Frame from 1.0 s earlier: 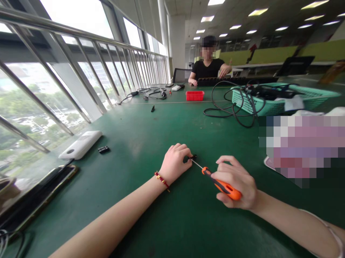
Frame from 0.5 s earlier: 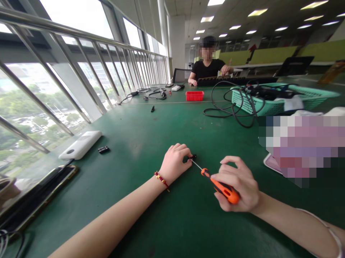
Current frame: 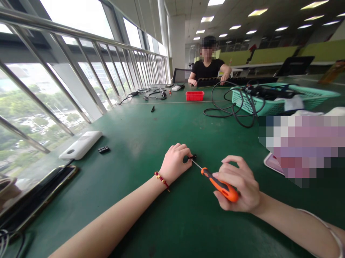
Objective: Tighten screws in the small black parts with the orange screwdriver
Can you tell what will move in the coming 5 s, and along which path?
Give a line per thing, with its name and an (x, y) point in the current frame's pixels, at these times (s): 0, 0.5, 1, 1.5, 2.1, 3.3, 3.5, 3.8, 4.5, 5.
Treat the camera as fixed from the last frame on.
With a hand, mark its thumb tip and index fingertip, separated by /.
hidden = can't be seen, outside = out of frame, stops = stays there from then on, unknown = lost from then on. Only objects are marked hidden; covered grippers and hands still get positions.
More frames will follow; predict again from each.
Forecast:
orange and black screwdriver: (218, 184) (215, 181) (214, 182) (218, 186) (223, 181) (225, 173) (223, 167) (224, 173) (222, 166) (223, 174)
right hand: (215, 189)/(215, 179) (218, 190)/(216, 180) (217, 190)/(216, 181) (213, 191)/(212, 183) (221, 186)/(215, 180) (222, 175)/(221, 169) (224, 174)/(227, 161) (220, 175)/(222, 163) (222, 174)/(226, 161) (218, 176)/(221, 167)

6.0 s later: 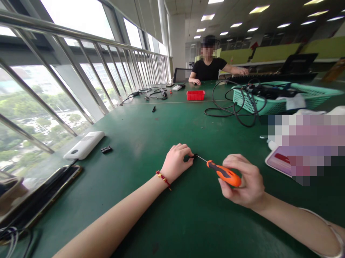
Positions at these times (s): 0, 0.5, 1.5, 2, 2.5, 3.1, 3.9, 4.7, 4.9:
orange and black screwdriver: (220, 171) (222, 167) (222, 172) (220, 168) (221, 167) (223, 181) (221, 178) (222, 170) (220, 164)
small black plastic part: (192, 156) (192, 156) (193, 156) (193, 156) (193, 156) (193, 155) (174, 148) (187, 152) (189, 158)
left hand: (191, 159)/(191, 160) (191, 159)/(191, 160) (191, 159)/(191, 160) (191, 159)/(191, 160) (190, 159)/(192, 160) (191, 159)/(192, 159) (173, 150)/(172, 149) (186, 152)/(186, 152) (189, 159)/(189, 159)
right hand: (219, 177)/(221, 167) (222, 174)/(224, 164) (218, 176)/(224, 165) (220, 175)/(224, 164) (220, 173)/(224, 163) (216, 182)/(212, 177) (215, 180)/(212, 178) (216, 171)/(213, 169) (216, 166)/(213, 163)

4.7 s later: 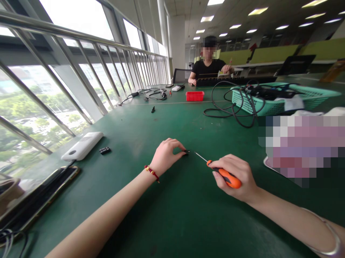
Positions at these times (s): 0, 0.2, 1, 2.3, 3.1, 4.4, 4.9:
orange and black screwdriver: (220, 171) (219, 165) (217, 167) (214, 167) (214, 169) (227, 172) (224, 172)
small black plastic part: (185, 153) (187, 159) (185, 155) (133, 160) hidden (195, 157) (196, 158)
left hand: (185, 153)/(185, 153) (187, 160)/(188, 160) (185, 159)/(185, 158) (131, 163)/(128, 161) unknown

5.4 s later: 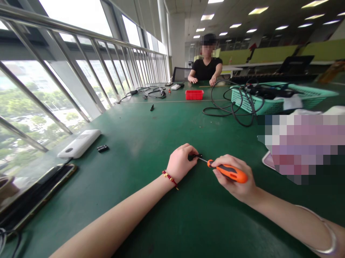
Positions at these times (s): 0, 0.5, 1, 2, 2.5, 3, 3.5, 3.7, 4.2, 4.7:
orange and black screwdriver: (223, 169) (225, 155) (212, 157) (215, 153) (227, 172) (225, 171) (223, 168) (224, 170) (222, 169) (219, 170)
right hand: (214, 170)/(214, 168) (218, 158)/(215, 155) (208, 161)/(205, 159) (213, 158)/(207, 153) (219, 169)/(223, 171) (218, 168)/(222, 170) (217, 168)/(219, 162) (215, 169)/(218, 161) (215, 171)/(220, 159) (214, 172)/(218, 162)

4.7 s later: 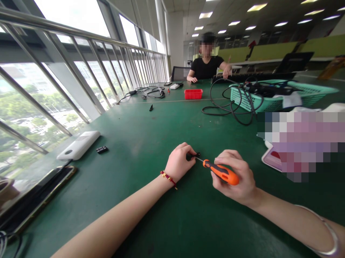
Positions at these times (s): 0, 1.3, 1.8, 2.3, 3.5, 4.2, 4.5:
orange and black screwdriver: (218, 170) (218, 174) (220, 177) (219, 174) (219, 174) (218, 175) (215, 169)
right hand: (212, 172)/(216, 162) (211, 173)/(212, 166) (209, 173)/(210, 167) (210, 172)/(214, 163) (210, 173)/(214, 165) (210, 174)/(213, 167) (212, 173)/(216, 164)

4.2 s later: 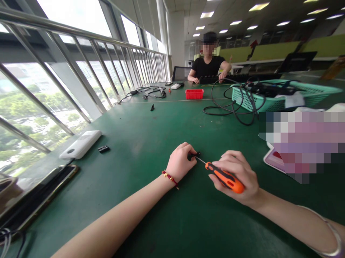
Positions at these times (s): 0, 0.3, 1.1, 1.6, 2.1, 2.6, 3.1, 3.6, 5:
orange and black screwdriver: (220, 175) (217, 169) (217, 169) (218, 170) (222, 176) (220, 175) (220, 171) (218, 168) (220, 175)

